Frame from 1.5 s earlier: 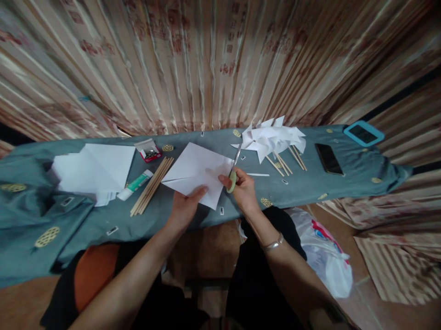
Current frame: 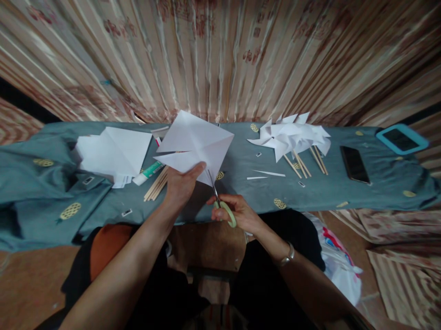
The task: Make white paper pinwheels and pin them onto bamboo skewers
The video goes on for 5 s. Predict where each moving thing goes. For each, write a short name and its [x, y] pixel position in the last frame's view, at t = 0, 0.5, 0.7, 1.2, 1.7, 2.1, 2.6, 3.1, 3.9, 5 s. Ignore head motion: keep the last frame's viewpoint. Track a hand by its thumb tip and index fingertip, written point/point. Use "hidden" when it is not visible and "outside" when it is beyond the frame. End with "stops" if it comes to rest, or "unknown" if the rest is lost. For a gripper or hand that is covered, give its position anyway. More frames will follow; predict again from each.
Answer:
creased white paper square: [196, 149] [194, 149] [194, 149] [194, 149] [199, 149] [203, 153] [202, 152] [206, 156] [207, 157] [210, 162]
left hand: [206, 163]/[194, 154] [205, 162]/[194, 153] [205, 161]/[194, 153] [204, 161]/[195, 156] [204, 165]/[198, 163] [209, 168]/[203, 162] [208, 168]/[203, 167] [212, 174]/[206, 170] [212, 175]/[208, 173] unknown
right hand: [212, 213]/[207, 208] [210, 216]/[207, 207] [210, 213]/[208, 207] [209, 212]/[209, 206] [211, 210]/[210, 204] [212, 210]/[212, 203] [211, 211]/[212, 203] [213, 209]/[212, 202] [213, 210]/[213, 201] [214, 217]/[212, 206]

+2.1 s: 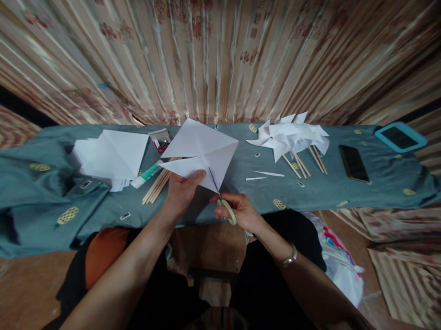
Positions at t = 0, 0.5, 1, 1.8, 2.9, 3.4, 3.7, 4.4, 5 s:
creased white paper square: [201, 155] [200, 154] [205, 158] [206, 159] [208, 164] [210, 167] [227, 189] [231, 160] [205, 159]
scissors with light green handles: [220, 196] [219, 195] [222, 194] [222, 195] [219, 198] [270, 164] [260, 167] [263, 161] [241, 174]
left hand: [207, 170]/[201, 164] [206, 170]/[201, 169] [210, 175]/[205, 172] [211, 177]/[206, 175] unknown
right hand: [211, 213]/[211, 205] [210, 214]/[211, 205] [212, 211]/[211, 204] [212, 212]/[212, 203] [213, 219]/[212, 209] [264, 171]/[252, 172] [252, 180]/[247, 175] [245, 165]/[248, 164] [238, 177]/[230, 181]

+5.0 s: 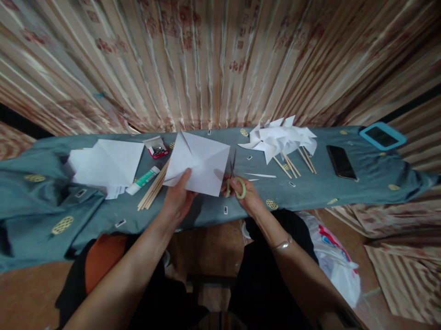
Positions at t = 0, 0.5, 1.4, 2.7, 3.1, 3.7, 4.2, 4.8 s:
creased white paper square: [198, 164] [188, 155] [190, 156] [191, 158] [194, 159] [195, 161] [198, 163] [201, 166]
scissors with light green handles: [232, 177] [220, 200] stops
left hand: [191, 170]/[188, 162] [182, 164]/[178, 155] [185, 164]/[179, 155] [186, 166]/[181, 156] [189, 168]/[183, 158] [190, 168]/[184, 159] [191, 171]/[187, 161] [195, 173]/[191, 165]
right hand: [228, 180]/[223, 184] [222, 215]/[211, 210] [219, 215]/[212, 211] [215, 216]/[212, 210] stops

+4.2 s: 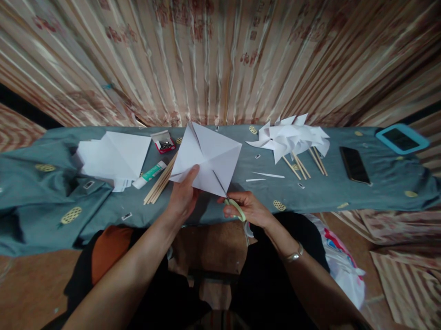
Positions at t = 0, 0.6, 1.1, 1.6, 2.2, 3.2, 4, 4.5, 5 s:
creased white paper square: [206, 159] [209, 162] [209, 162] [209, 162] [209, 163] [200, 164] [217, 189] [233, 158] [211, 168]
scissors with light green handles: [227, 197] [229, 198] [229, 198] [229, 198] [229, 198] [266, 173] [252, 175] [270, 161] [249, 168]
left hand: [199, 167]/[194, 156] [203, 169]/[199, 161] [202, 170]/[197, 159] [202, 170]/[199, 161] [203, 170]/[198, 161] [194, 166]/[189, 156] [207, 178]/[208, 177] [209, 174]/[215, 175] [219, 179]/[212, 169]
right hand: [221, 214]/[217, 208] [222, 213]/[218, 207] [221, 212]/[218, 207] [221, 213]/[219, 206] [221, 211]/[219, 208] [254, 181]/[250, 175] [238, 186]/[240, 174] [252, 165]/[257, 162] [232, 174]/[236, 170]

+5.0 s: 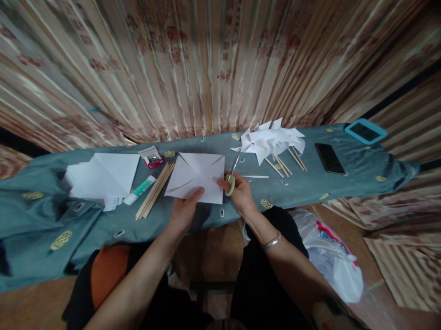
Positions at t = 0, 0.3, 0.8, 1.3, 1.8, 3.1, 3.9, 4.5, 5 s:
creased white paper square: [197, 177] [170, 161] [174, 162] [177, 164] [176, 164] [183, 167] [187, 169] [187, 169] [191, 172]
scissors with light green handles: [232, 173] [215, 195] [211, 204] [210, 202] [210, 203] [212, 203] stops
left hand: [206, 186]/[199, 177] [183, 171]/[172, 165] [183, 172]/[174, 165] [186, 174]/[175, 166] [186, 173]/[176, 166] [193, 176]/[184, 172] [195, 182]/[187, 180] [195, 183]/[188, 181] [198, 187]/[191, 186]
right hand: [217, 180]/[221, 176] [211, 203]/[207, 202] [207, 219]/[204, 214] [206, 219]/[205, 215] [204, 220]/[205, 215] [205, 219]/[205, 213] stops

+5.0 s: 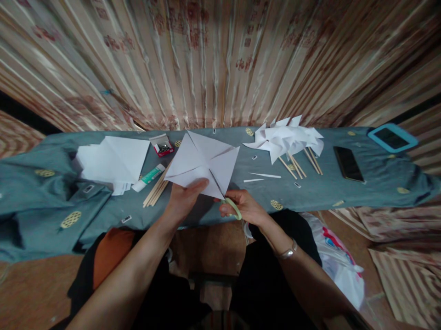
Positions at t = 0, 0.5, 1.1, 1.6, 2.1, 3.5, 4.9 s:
creased white paper square: [203, 163] [204, 164] [204, 165] [205, 166] [191, 163] [199, 177] [195, 179]
scissors with light green handles: [225, 197] [225, 197] [225, 197] [225, 197] [245, 196] [256, 179] [256, 179]
left hand: [209, 180]/[202, 178] [211, 179]/[203, 174] [211, 180]/[204, 175] [210, 181]/[202, 175] [198, 175]/[188, 166] [205, 197]/[206, 182] [194, 194]/[196, 177]
right hand: [217, 213]/[216, 206] [216, 211]/[216, 207] [216, 212]/[218, 208] [217, 213]/[216, 208] [238, 209]/[242, 200] [211, 184]/[205, 174] [216, 179]/[219, 165]

